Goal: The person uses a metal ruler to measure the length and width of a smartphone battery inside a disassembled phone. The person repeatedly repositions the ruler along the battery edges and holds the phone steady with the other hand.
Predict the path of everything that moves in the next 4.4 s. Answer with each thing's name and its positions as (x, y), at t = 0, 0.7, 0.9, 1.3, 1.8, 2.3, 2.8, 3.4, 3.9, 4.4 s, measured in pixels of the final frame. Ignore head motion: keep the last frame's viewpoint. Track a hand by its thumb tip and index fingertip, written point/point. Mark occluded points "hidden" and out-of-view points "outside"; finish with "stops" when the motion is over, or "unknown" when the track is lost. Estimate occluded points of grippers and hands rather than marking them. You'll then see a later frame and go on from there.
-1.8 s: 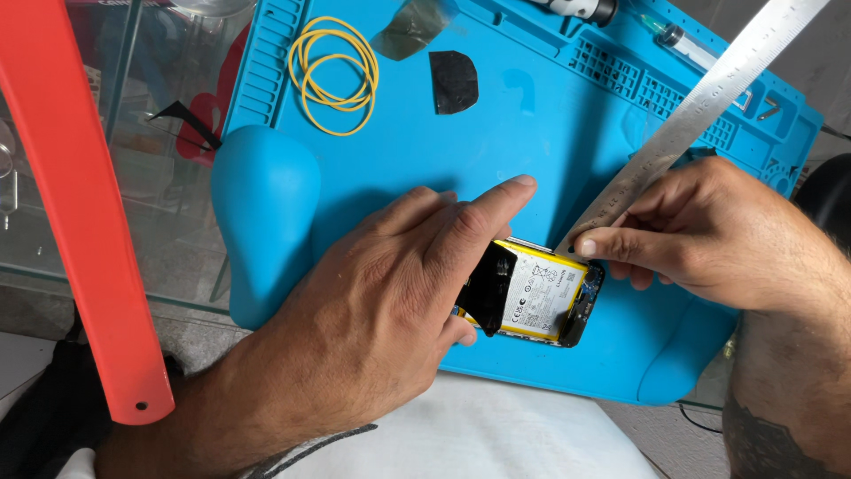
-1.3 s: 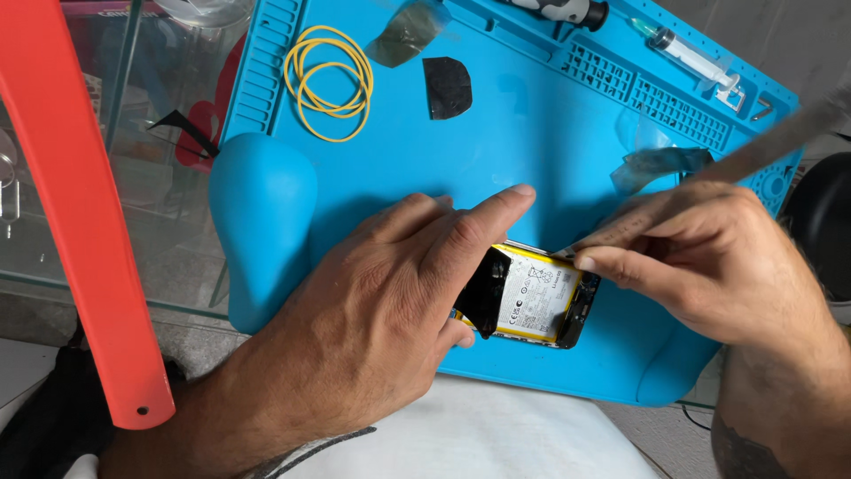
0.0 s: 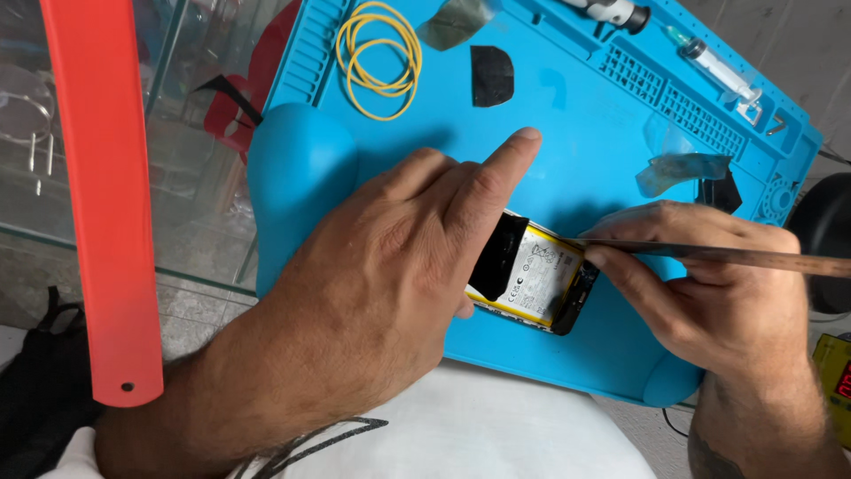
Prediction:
metal ruler: (725, 255) (714, 263) (708, 258) (709, 251) (706, 258) (712, 211) (710, 171) (713, 127) (690, 120) (684, 117)
opened smartphone with yellow-edged battery: (503, 265) (499, 264) (496, 264) (495, 267) (494, 266) (499, 266) (501, 266) (507, 266) (519, 260) (519, 258)
left hand: (458, 293)/(532, 139) (442, 250)/(530, 148) (443, 254)/(527, 150) (452, 251)/(527, 151) (448, 246)/(527, 150) (457, 256)/(530, 153) (445, 259)/(529, 156) (469, 307)/(537, 159) (469, 305)/(545, 152) (471, 304)/(543, 153)
right hand: (595, 257)/(599, 241) (595, 249)/(605, 252) (589, 247)/(598, 253) (593, 247)/(609, 251) (587, 253)/(604, 251) (596, 251)/(597, 254) (597, 243)/(594, 247) (591, 240)/(618, 270) (592, 244)/(603, 250) (585, 242)/(611, 255)

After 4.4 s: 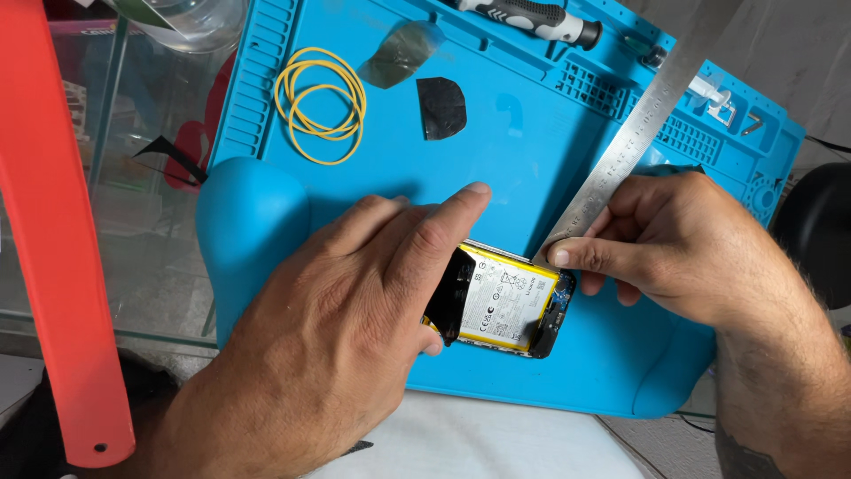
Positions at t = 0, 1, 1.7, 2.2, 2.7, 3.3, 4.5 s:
metal ruler: (642, 126) (695, 209) (689, 134) (685, 249) (677, 264) (666, 123) (680, 174)
opened smartphone with yellow-edged battery: (472, 293) (461, 297) (463, 297) (457, 299) (444, 300) (455, 299) (461, 294)
left hand: (433, 337)/(482, 190) (431, 338)/(482, 202) (431, 340)/(483, 201) (429, 336)/(478, 202) (420, 293)/(468, 205) (430, 335)/(477, 207) (428, 348)/(474, 191)
right hand: (554, 258)/(582, 270) (566, 271)/(557, 267) (574, 262)/(584, 283) (561, 280)/(560, 266) (549, 278)/(562, 269) (565, 251)/(561, 248) (562, 267)/(554, 258)

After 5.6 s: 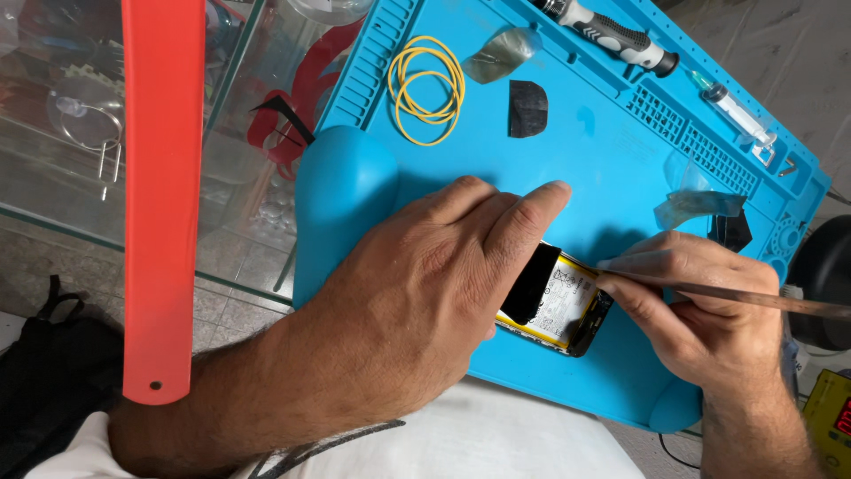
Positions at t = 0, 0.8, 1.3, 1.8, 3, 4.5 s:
metal ruler: (731, 294) (720, 268) (722, 234) (722, 168) (734, 242) (711, 143)
left hand: (476, 277)/(565, 191) (498, 271)/(556, 196) (486, 274)/(560, 194) (497, 268)/(566, 199) (485, 295)/(574, 196) (503, 266)/(570, 193)
right hand: (608, 287)/(607, 276) (585, 266)/(592, 270) (588, 266)/(585, 272) (596, 262)/(583, 257) (598, 271)/(587, 267) (557, 236)/(562, 254)

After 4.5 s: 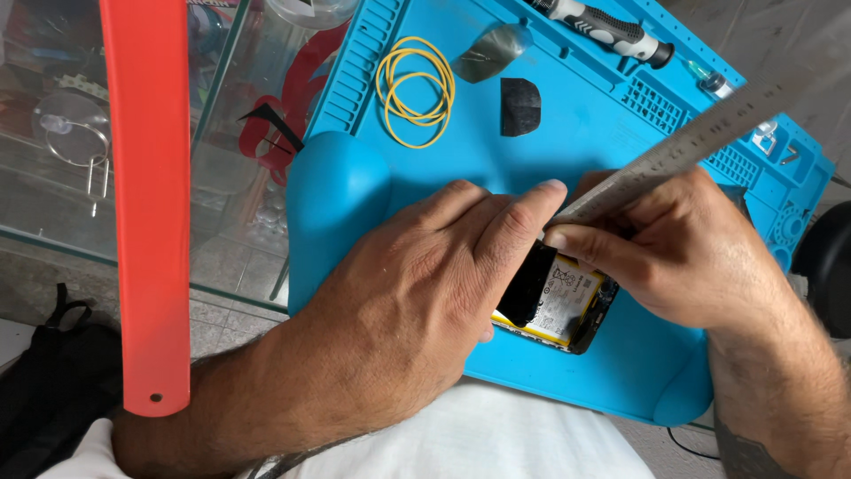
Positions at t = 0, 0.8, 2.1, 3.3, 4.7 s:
metal ruler: (705, 136) (636, 120) (707, 139) (654, 127) (695, 143)
left hand: (495, 269)/(559, 194) (481, 318)/(566, 186) stops
right hand: (551, 234)/(557, 252) (551, 235)/(565, 260) (592, 233)/(579, 218) (558, 220)/(600, 271) (569, 234)/(551, 223)

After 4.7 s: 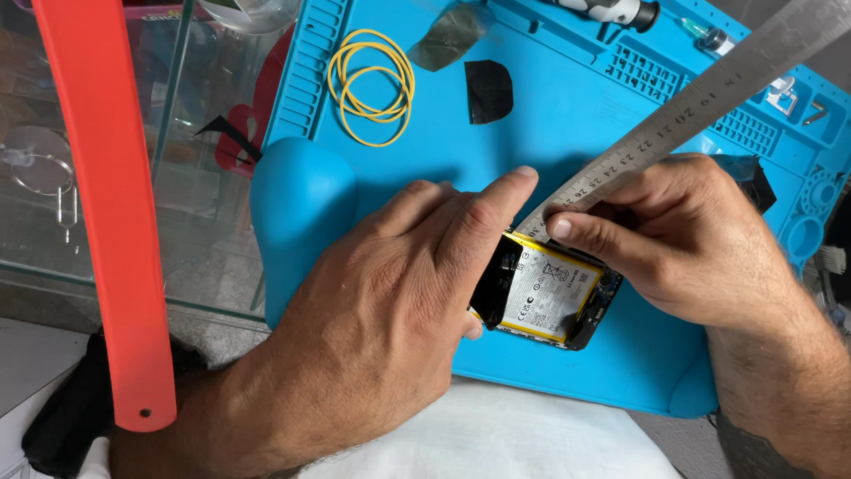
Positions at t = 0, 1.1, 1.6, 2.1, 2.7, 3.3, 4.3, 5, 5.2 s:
metal ruler: (685, 117) (680, 122) (676, 137) (672, 139) (668, 147) (672, 164) (794, 169) (751, 195) (743, 182)
left hand: (469, 318)/(527, 177) (461, 319)/(523, 187) (458, 319)/(521, 193) (459, 320)/(520, 195) (452, 315)/(519, 200) (457, 302)/(513, 210) (462, 350)/(523, 198) (472, 342)/(515, 189) (470, 338)/(511, 174)
right hand: (554, 226)/(538, 215) (548, 224)/(546, 222) (549, 229)/(548, 220) (547, 230)/(548, 222) (545, 232)/(549, 225) (557, 267)/(573, 256) (649, 252)/(642, 277) (610, 234)/(617, 223) (611, 237)/(620, 208)

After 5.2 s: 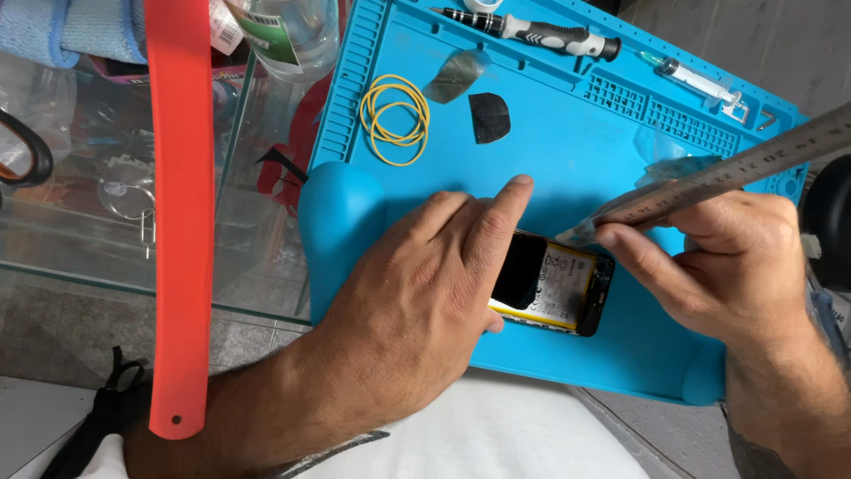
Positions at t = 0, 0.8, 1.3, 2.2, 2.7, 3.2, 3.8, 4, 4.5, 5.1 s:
metal ruler: (711, 182) (663, 222) (656, 250) (658, 219) (656, 219) (659, 226) (658, 171) (659, 134) (656, 169) (645, 123)
opened smartphone with yellow-edged battery: (521, 278) (479, 266) (474, 267) (476, 272) (479, 272) (479, 268) stops
left hand: (497, 336)/(525, 184) (456, 328)/(476, 168) (451, 330)/(473, 170) (456, 317)/(476, 179) (461, 326)/(478, 177) (463, 319)/(478, 175) (465, 322)/(482, 175) (458, 310)/(482, 175) (459, 303)/(483, 172) (461, 317)/(484, 174)
right hand: (610, 238)/(615, 213) (563, 238)/(617, 274) (559, 238)/(566, 233) (549, 243)/(559, 239) (553, 241)/(557, 241) (551, 244)/(557, 242) (555, 235)/(553, 229) (555, 230)/(550, 219) (556, 236)/(551, 232) (557, 231)/(550, 226)

